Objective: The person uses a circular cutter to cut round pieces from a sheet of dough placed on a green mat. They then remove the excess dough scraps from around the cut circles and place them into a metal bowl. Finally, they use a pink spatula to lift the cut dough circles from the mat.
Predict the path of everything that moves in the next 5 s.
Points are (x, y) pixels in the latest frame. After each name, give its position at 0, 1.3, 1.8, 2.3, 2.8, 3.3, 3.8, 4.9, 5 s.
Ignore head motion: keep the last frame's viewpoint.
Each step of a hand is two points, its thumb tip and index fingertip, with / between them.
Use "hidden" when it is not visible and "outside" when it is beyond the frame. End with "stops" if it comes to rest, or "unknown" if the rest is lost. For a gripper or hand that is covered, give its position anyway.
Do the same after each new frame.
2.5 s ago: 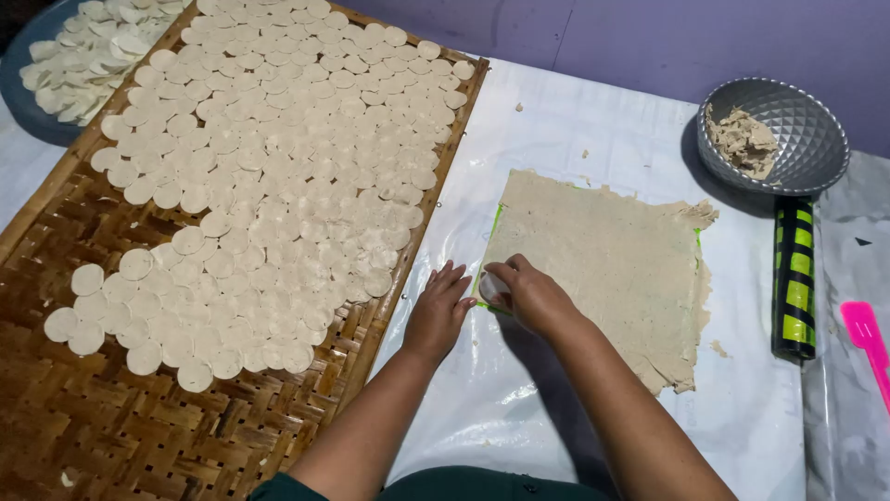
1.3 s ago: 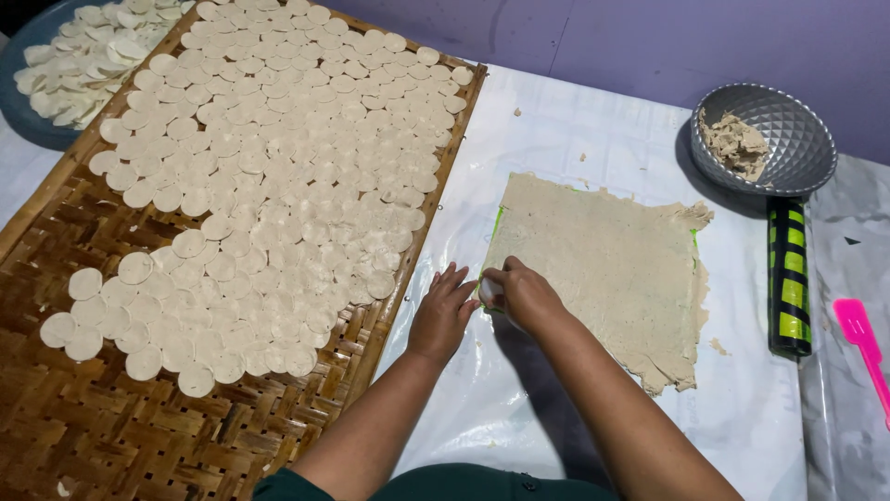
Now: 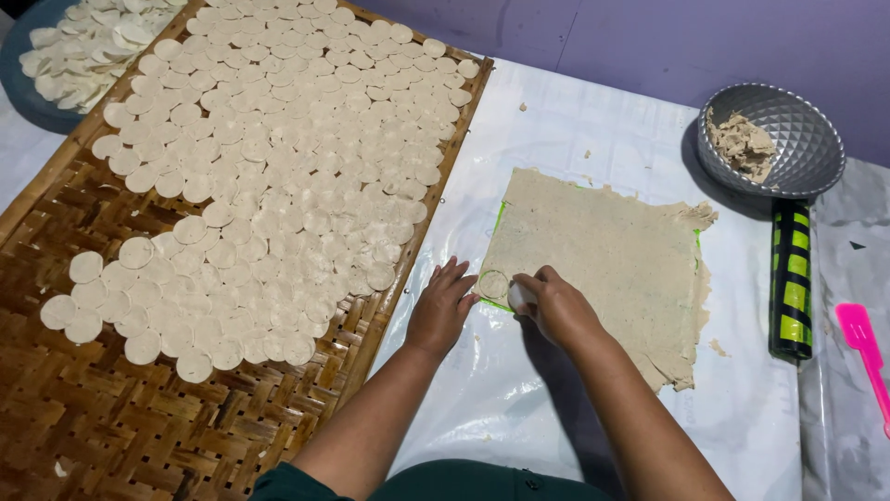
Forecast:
small white circular cutter: (520, 296) (551, 304) (550, 306) (558, 303) (586, 314) (583, 314) (584, 312) (619, 327) (619, 325)
right hand: (522, 311)/(516, 279) (553, 321)/(550, 288) (547, 324)/(546, 298) (560, 316)/(560, 283) (590, 326)/(590, 295) (581, 328)/(585, 297) (583, 326)/(587, 295) (615, 342)/(619, 309) (619, 339)/(623, 309)

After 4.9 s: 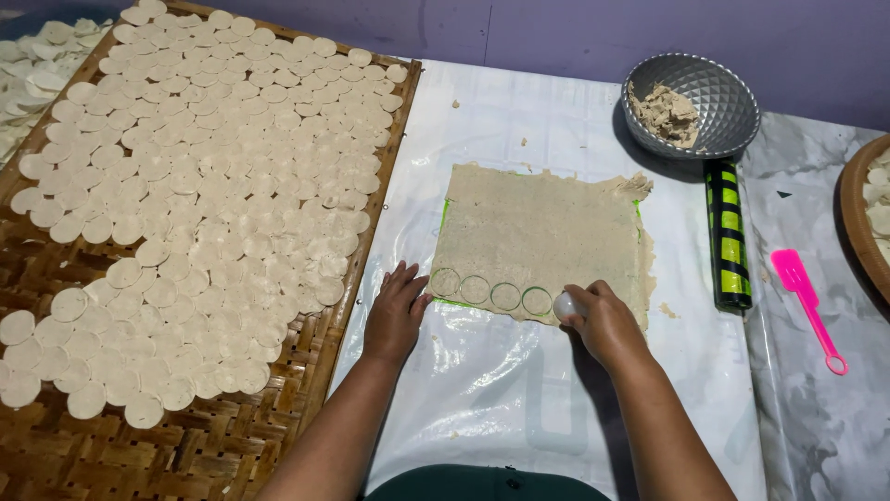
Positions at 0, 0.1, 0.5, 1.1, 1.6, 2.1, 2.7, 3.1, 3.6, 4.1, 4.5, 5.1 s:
small white circular cutter: (566, 306) (566, 305) (567, 303) (604, 309) (603, 310) (641, 297) (641, 303) (634, 299) (632, 300) (613, 281) stops
right hand: (565, 321)/(565, 290) (567, 318)/(568, 289) (566, 320)/(566, 289) (605, 325)/(607, 290) (604, 329)/(604, 295) (636, 309)/(648, 278) (641, 317)/(646, 282) (634, 314)/(640, 282) (635, 314)/(638, 281) (610, 294)/(617, 262) stops

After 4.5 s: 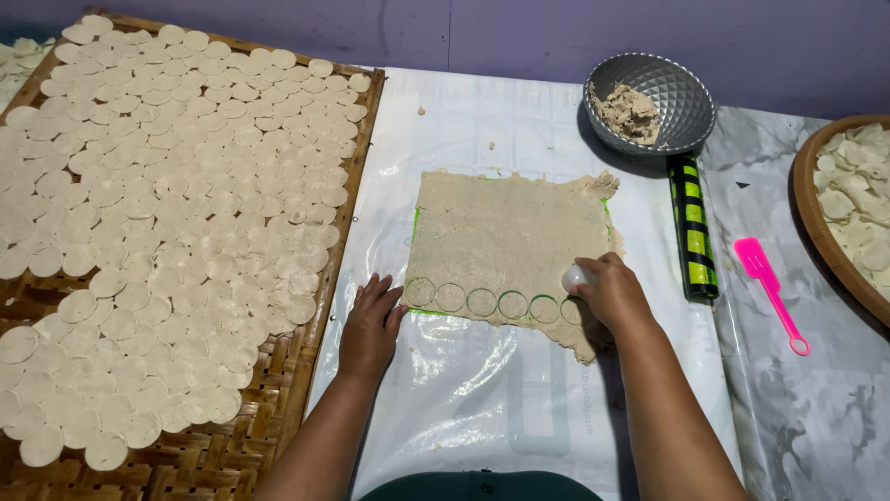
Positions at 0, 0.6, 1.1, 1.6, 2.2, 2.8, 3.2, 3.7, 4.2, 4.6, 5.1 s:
small white circular cutter: (574, 278) (574, 277) (548, 277) (545, 274) (524, 272) (515, 274) (515, 275) (493, 276) (487, 275) (487, 277) (471, 272)
right hand: (574, 292)/(579, 262) (577, 292)/(579, 260) (549, 290)/(546, 259) (545, 289)/(543, 257) (528, 287)/(522, 254) (518, 286)/(512, 258) (520, 285)/(513, 259) (497, 288)/(489, 259) (490, 286)/(481, 260) (493, 285)/(482, 263) (478, 282)/(467, 255)

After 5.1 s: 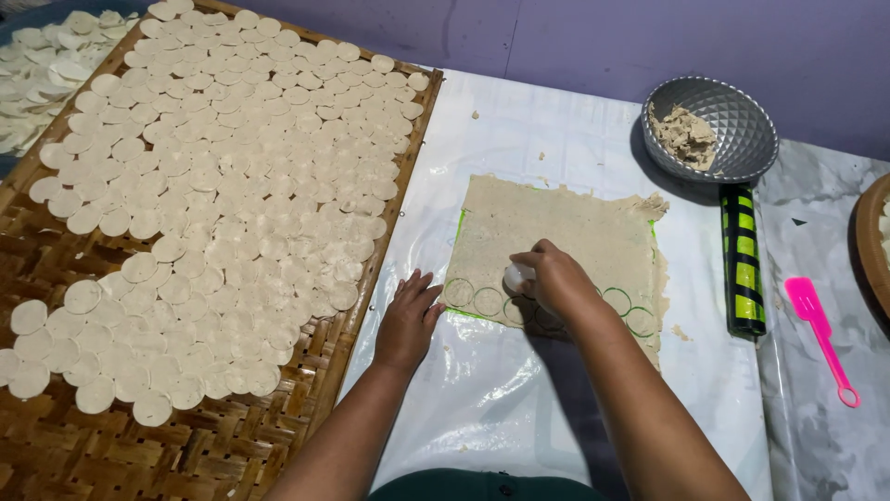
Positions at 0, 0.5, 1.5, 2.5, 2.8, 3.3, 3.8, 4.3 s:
small white circular cutter: (517, 277) (503, 280) (482, 273) (476, 270) (464, 247) (462, 247) (488, 235) (490, 249)
right hand: (523, 288)/(514, 260) (509, 288)/(496, 265) (492, 283)/(477, 258) (493, 277)/(471, 255) (469, 258)/(460, 232) (467, 255)/(456, 234) (490, 249)/(483, 219) (491, 261)/(485, 235)

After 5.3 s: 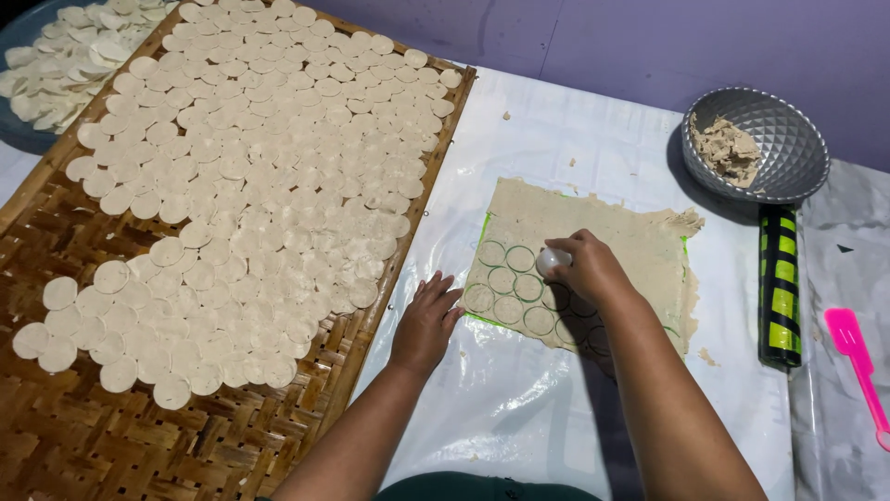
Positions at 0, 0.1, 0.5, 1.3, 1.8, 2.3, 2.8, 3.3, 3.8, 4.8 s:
small white circular cutter: (551, 262) (550, 263) (550, 265) (582, 271) (579, 268) (578, 270) (618, 266) (609, 280) (609, 279) (649, 283)
right hand: (549, 275)/(548, 243) (550, 277)/(547, 245) (550, 279)/(545, 250) (582, 284)/(582, 253) (575, 281)/(582, 252) (576, 281)/(580, 257) (616, 277)/(624, 246) (609, 296)/(609, 263) (606, 294)/(608, 265) (647, 296)/(657, 266)

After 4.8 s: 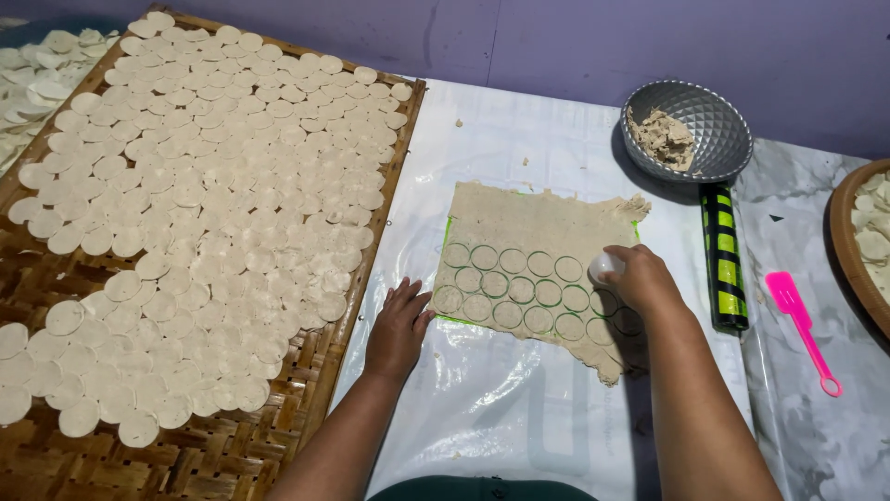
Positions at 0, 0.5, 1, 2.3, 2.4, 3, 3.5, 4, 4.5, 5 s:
small white circular cutter: (604, 267) (598, 268) (597, 266) (629, 284) (629, 286) (654, 267) (643, 256) (624, 261) (620, 262) (614, 243)
right hand: (603, 279)/(608, 250) (594, 280)/(602, 251) (595, 277)/(601, 249) (627, 295)/(634, 266) (626, 298)/(632, 268) (648, 275)/(664, 250) (643, 264)/(646, 235) (623, 275)/(622, 243) (620, 276)/(619, 245) (613, 257)/(614, 228)

